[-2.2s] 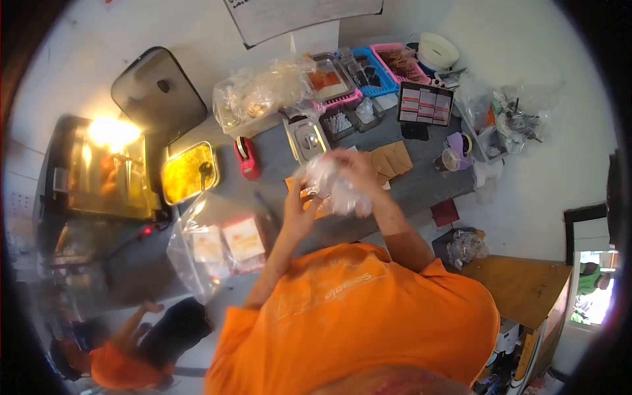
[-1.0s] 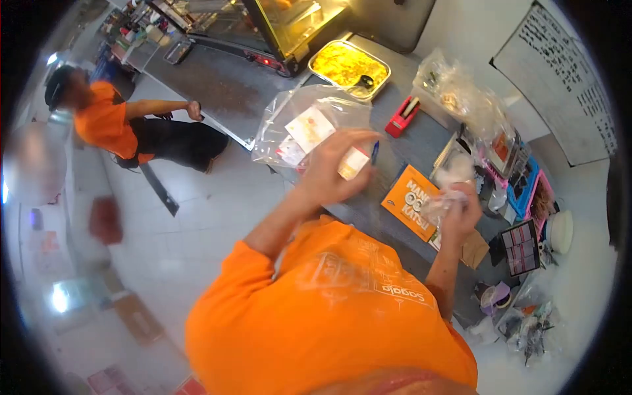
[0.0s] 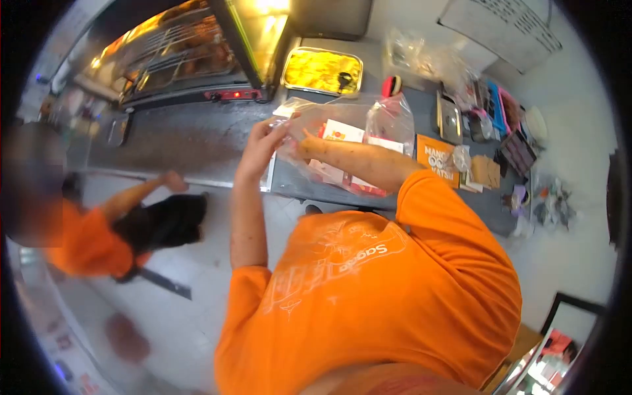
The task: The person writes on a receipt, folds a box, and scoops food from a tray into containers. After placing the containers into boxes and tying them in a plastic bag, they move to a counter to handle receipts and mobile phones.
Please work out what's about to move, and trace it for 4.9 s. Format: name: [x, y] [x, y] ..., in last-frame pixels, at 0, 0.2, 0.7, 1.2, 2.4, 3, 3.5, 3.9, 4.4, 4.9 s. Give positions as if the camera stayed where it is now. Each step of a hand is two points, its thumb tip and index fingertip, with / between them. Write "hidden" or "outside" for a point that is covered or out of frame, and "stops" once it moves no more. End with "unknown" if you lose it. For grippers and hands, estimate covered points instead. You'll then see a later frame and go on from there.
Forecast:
clear plastic bag of food boxes: [348, 153] [350, 154] [369, 155] [358, 163] [372, 164] [371, 170] [361, 167] [360, 168] [369, 164] [372, 172]
left hand: [287, 126]/[297, 118] [288, 118]/[302, 111] [387, 153]/[392, 121] [367, 156]/[365, 146] [383, 160]/[385, 157] [371, 153]/[375, 147] [368, 181]/[363, 181] [366, 183]/[360, 184] [397, 146]/[397, 131] [378, 158]/[378, 156]
right hand: [295, 157]/[293, 154] [331, 149]/[318, 134] [415, 135]/[409, 132] [397, 138]/[398, 136] [390, 175]/[387, 169] [373, 138]/[367, 147] [370, 111]/[373, 120] [367, 105]/[364, 114] [360, 159]/[357, 150] [418, 146]/[412, 141]

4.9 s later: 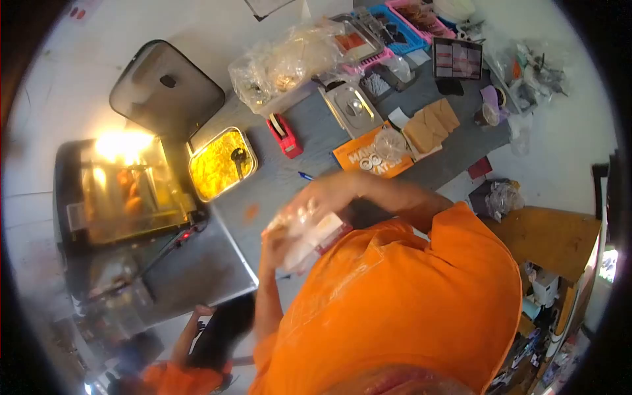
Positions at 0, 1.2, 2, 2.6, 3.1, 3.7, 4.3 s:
clear plastic bag of food boxes: [308, 235] [308, 234] [302, 233] [302, 234] [298, 239] [325, 262] [458, 336]
left hand: [294, 236]/[294, 232] [282, 258]/[288, 246] [286, 240]/[289, 239] [285, 240]/[288, 239] [283, 251]/[286, 245] [311, 279]/[311, 271] [465, 342]/[465, 340]
right hand: [306, 220]/[301, 214] [289, 240]/[289, 238] [292, 239]/[293, 238] [293, 247]/[297, 246] [296, 237]/[301, 230] [363, 269]/[366, 262] [460, 352]/[454, 341]

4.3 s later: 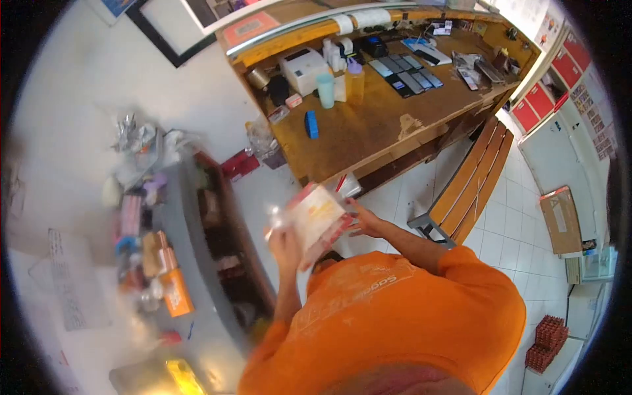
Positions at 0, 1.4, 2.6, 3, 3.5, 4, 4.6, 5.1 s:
clear plastic bag of food boxes: [316, 221] [342, 118] [342, 118] [342, 118] [342, 118] [340, 126] stops
left hand: [288, 228]/[290, 227] [317, 82]/[309, 80] [372, 86]/[366, 83] [374, 89]/[370, 90] [341, 123]/[336, 124] [313, 135]/[310, 136] [323, 110]/[315, 113] [325, 112]/[320, 114]
right hand: [349, 206]/[341, 215] [402, 88]/[401, 84] [369, 46]/[369, 45] [372, 53]/[368, 54] [379, 86]/[381, 92] [335, 108]/[332, 109] [348, 113]/[333, 109] [344, 116]/[336, 110]

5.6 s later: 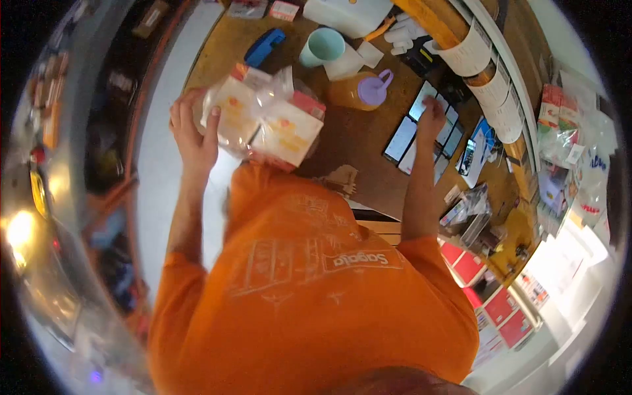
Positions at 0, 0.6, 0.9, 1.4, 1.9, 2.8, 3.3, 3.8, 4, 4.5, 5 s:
long white printed receipt: hidden [433, 49] [433, 76] [450, 188] [481, 135] [448, 5] [436, 20] [459, 17] [452, 11] [436, 32] [438, 51]
short torn receipt piece: hidden hidden hidden hidden hidden hidden hidden hidden hidden [389, 93] [421, 104]
left hand: [217, 108]/[204, 90] [256, 218]/[246, 209] [333, 200]/[332, 186] [513, 154]/[515, 145] unknown
right hand: [431, 100]/[425, 100] [429, 51]/[434, 39] [423, 106]/[428, 96] [398, 221]/[401, 206] [389, 198]/[391, 178] [378, 40]/[371, 31] [407, 40]/[396, 38] [408, 38]/[394, 32] [403, 29]/[390, 26] [431, 55]/[413, 44] [443, 102]/[441, 90]

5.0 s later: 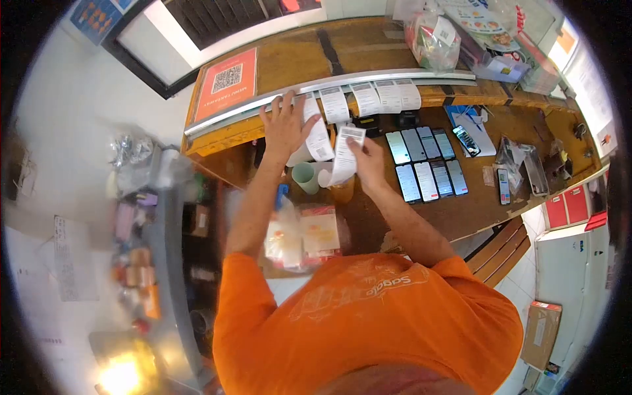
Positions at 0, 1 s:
long white printed receipt: [316, 128] [292, 121]
short torn receipt piece: [346, 154] [324, 160]
left hand: [316, 115]/[302, 95] [264, 68]/[256, 53]
right hand: [349, 141]/[347, 137] [321, 162]/[328, 155]

